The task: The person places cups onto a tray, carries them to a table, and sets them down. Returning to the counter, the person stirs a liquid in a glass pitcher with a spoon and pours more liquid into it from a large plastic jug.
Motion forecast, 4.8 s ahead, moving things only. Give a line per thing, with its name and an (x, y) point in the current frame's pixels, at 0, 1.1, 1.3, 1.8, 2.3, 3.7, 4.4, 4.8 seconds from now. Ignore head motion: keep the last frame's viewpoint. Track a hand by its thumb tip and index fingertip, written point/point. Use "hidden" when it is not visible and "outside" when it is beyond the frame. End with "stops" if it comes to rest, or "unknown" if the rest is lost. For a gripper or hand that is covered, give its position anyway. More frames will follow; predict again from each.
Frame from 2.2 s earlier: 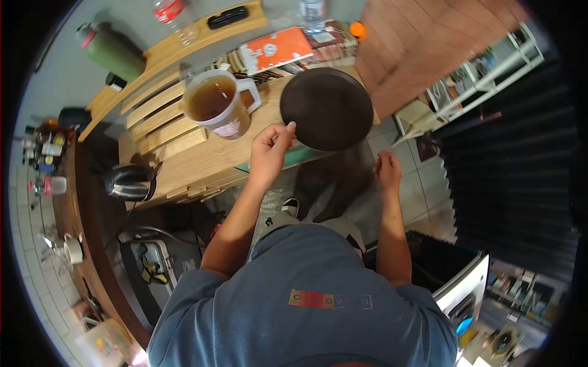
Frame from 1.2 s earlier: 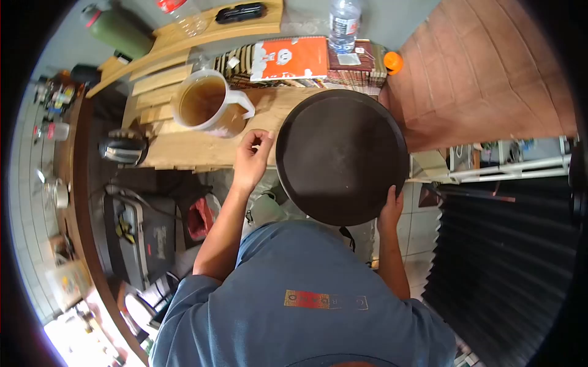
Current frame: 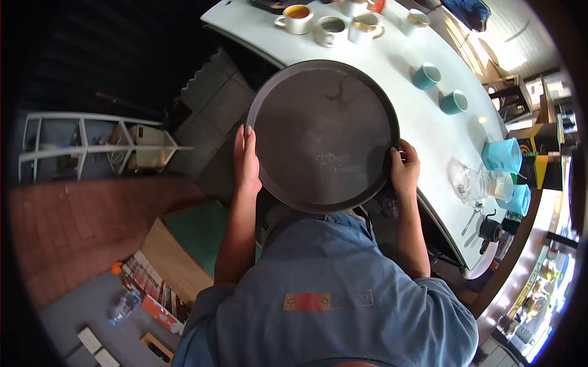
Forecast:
round dark brown serving tray: (322, 137) (380, 91) (377, 88) (386, 87) (401, 91) (413, 89) (410, 91) (409, 85)
teal cup with white interior: (426, 76) (426, 76) (427, 78) (431, 70) (408, 79) (420, 72) stops
teal cup with white interior: (453, 103) (453, 103) (453, 103) (453, 103) (453, 103) (461, 114) (390, 119) (389, 117)
left hand: (251, 125)/(250, 118) (320, 76)/(317, 75) (316, 81)/(312, 80) (317, 91)/(314, 88) (332, 88)/(326, 89) (334, 87)/(329, 88) (341, 87)/(336, 88) (340, 87)/(333, 90)
right hand: (393, 148)/(397, 139) (420, 96)/(439, 96) (413, 73)/(439, 78) (419, 67)/(445, 75) (395, 81)/(416, 79) (451, 107)/(471, 116) (377, 122)/(403, 112) (418, 126)/(436, 118)

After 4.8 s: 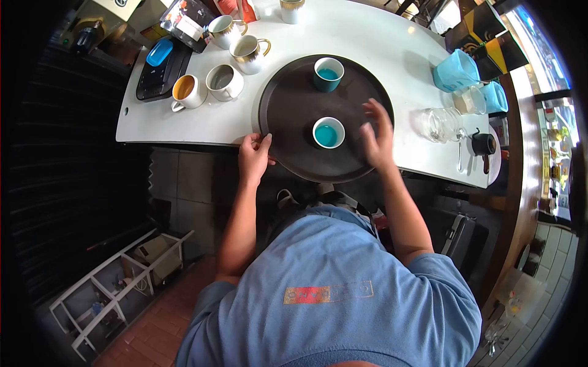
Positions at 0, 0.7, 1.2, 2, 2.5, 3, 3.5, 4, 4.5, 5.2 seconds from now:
round dark brown serving tray: (325, 118) (326, 119) (300, 160) (163, 256) (103, 215) (79, 170) (80, 116) (91, 72) (106, 45) (140, 3)
teal cup with white interior: (328, 74) (333, 72) (304, 114) (126, 252) (72, 201) (59, 156) (66, 103) (79, 60) (93, 35) outside
teal cup with white interior: (328, 133) (323, 139) (295, 186) (156, 276) (97, 236) (71, 181) (73, 120) (85, 70) (103, 39) outside
left hand: (268, 132)/(265, 136) (282, 156)/(281, 156) (246, 196)/(242, 199) (141, 278)/(145, 273) (94, 243)/(98, 239) (67, 181)/(72, 178) (71, 112)/(75, 110) (88, 59)/(94, 57) (110, 26)/(117, 24) outside
right hand: (360, 124)/(372, 100) (355, 66)/(357, 62) (345, 101)/(350, 101) (166, 207)/(166, 198) (96, 169)/(96, 161) (84, 139)/(86, 129) (90, 101)/(95, 92) (97, 72)/(104, 64) (105, 53)/(112, 47) (135, 11)/(143, 7)

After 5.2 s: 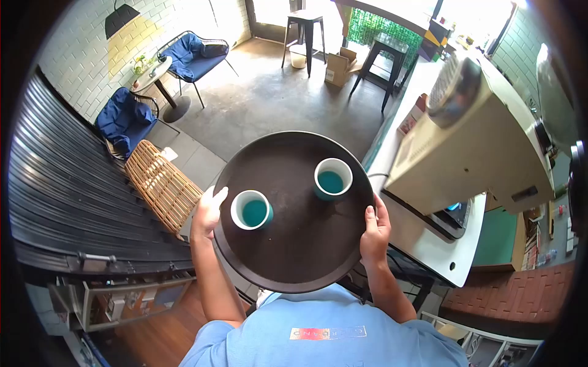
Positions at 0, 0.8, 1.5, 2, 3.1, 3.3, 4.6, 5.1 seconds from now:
round dark brown serving tray: (294, 211) (264, 93) (290, 39) (304, 24) (297, 4) (296, 3) (303, 3) (306, 5)
teal cup with white interior: (332, 179) (298, 72) (316, 30) (320, 8) outside stops
teal cup with white interior: (252, 210) (241, 88) (277, 35) (292, 20) (285, 3) (284, 2) (294, 4) outside
left hand: (226, 188)/(218, 184) (217, 86)/(231, 85) (261, 35)/(269, 38) (280, 16)/(286, 18) outside/(281, 2) outside/(280, 2) (284, 1)/(288, 3) (290, 0)/(295, 3)
right hand: (370, 205)/(370, 191) (326, 94)/(329, 90) (327, 38)/(332, 40) (313, 10)/(327, 6) outside outside outside outside

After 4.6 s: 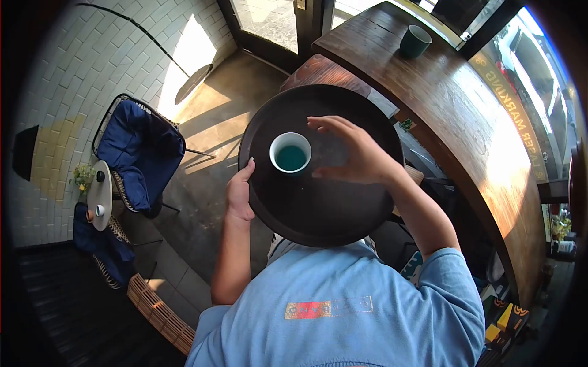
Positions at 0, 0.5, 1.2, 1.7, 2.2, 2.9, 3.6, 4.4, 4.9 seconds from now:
round dark brown serving tray: (321, 165) (333, 171) (377, 185) (396, 193) (404, 199) (395, 191) (340, 357) outside outside
teal cup with white interior: (290, 153) (350, 147) (497, 131) (499, 130) (501, 133) (502, 136) (502, 136) hidden hidden
left hand: (252, 157)/(268, 154) (277, 133)/(294, 141) (341, 153)/(338, 161) (357, 171)/(353, 180) (370, 177)/(362, 185) (355, 145)/(352, 149) (373, 337)/(376, 338) outside outside
right hand: (321, 169)/(312, 115) (332, 165)/(355, 125) (488, 128)/(504, 127) (491, 127)/(504, 126) (494, 130)/(506, 129) (447, 255)/(438, 255) outside/(296, 363) outside outside

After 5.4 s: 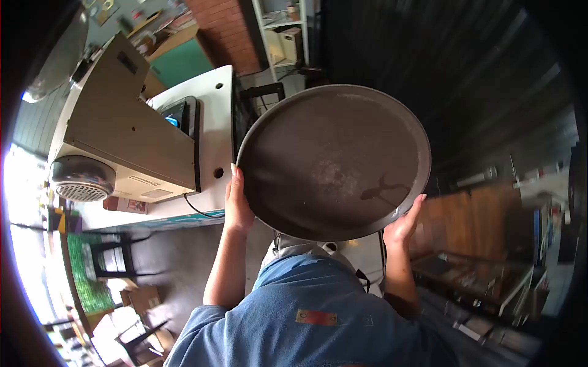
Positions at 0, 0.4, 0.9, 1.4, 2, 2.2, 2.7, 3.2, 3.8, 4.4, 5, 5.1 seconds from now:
round dark brown serving tray: (333, 163) (301, 80) (269, 35) (265, 16) (232, 6) (211, 14) (165, 35) (157, 45) (171, 40) stops
left hand: (232, 166)/(254, 156) (226, 104)/(239, 99) (220, 54)/(221, 54) (227, 28)/(230, 31) (205, 17)/(206, 19) (189, 24)/(188, 27) (149, 46)/(147, 52) (141, 51)/(139, 58) (155, 46)/(156, 52) (163, 44)/(165, 48) (152, 41)/(155, 45) (147, 42)/(150, 45)
right hand: (423, 196)/(411, 180) (389, 80)/(375, 80) (325, 17)/(321, 29) (307, 0)/(307, 8) outside outside/(235, 3) (184, 15)/(182, 19) (177, 31)/(177, 33) (190, 30)/(192, 30) (195, 36)/(199, 36) (177, 28)/(180, 27) (175, 29)/(176, 27)

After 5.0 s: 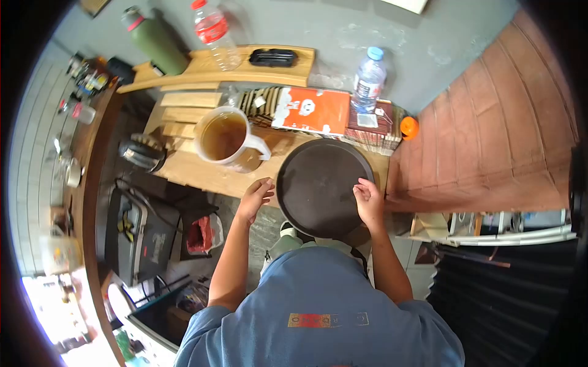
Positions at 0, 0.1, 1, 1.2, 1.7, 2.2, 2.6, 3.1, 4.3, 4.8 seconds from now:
left hand: (269, 178)/(271, 178) (257, 188)/(259, 185) (176, 329)/(176, 322) (157, 333)/(158, 326) (138, 329)/(139, 325) (146, 344)/(148, 342) (168, 366)/(169, 364) outside outside (159, 363)/(160, 361)
right hand: (355, 187)/(359, 177) (347, 185)/(350, 174) (215, 264)/(204, 253) (184, 273)/(177, 264) (140, 269)/(140, 267) (113, 282)/(116, 282) (125, 312)/(127, 311) (135, 341)/(137, 340) (123, 347)/(125, 347) (122, 348)/(123, 347)

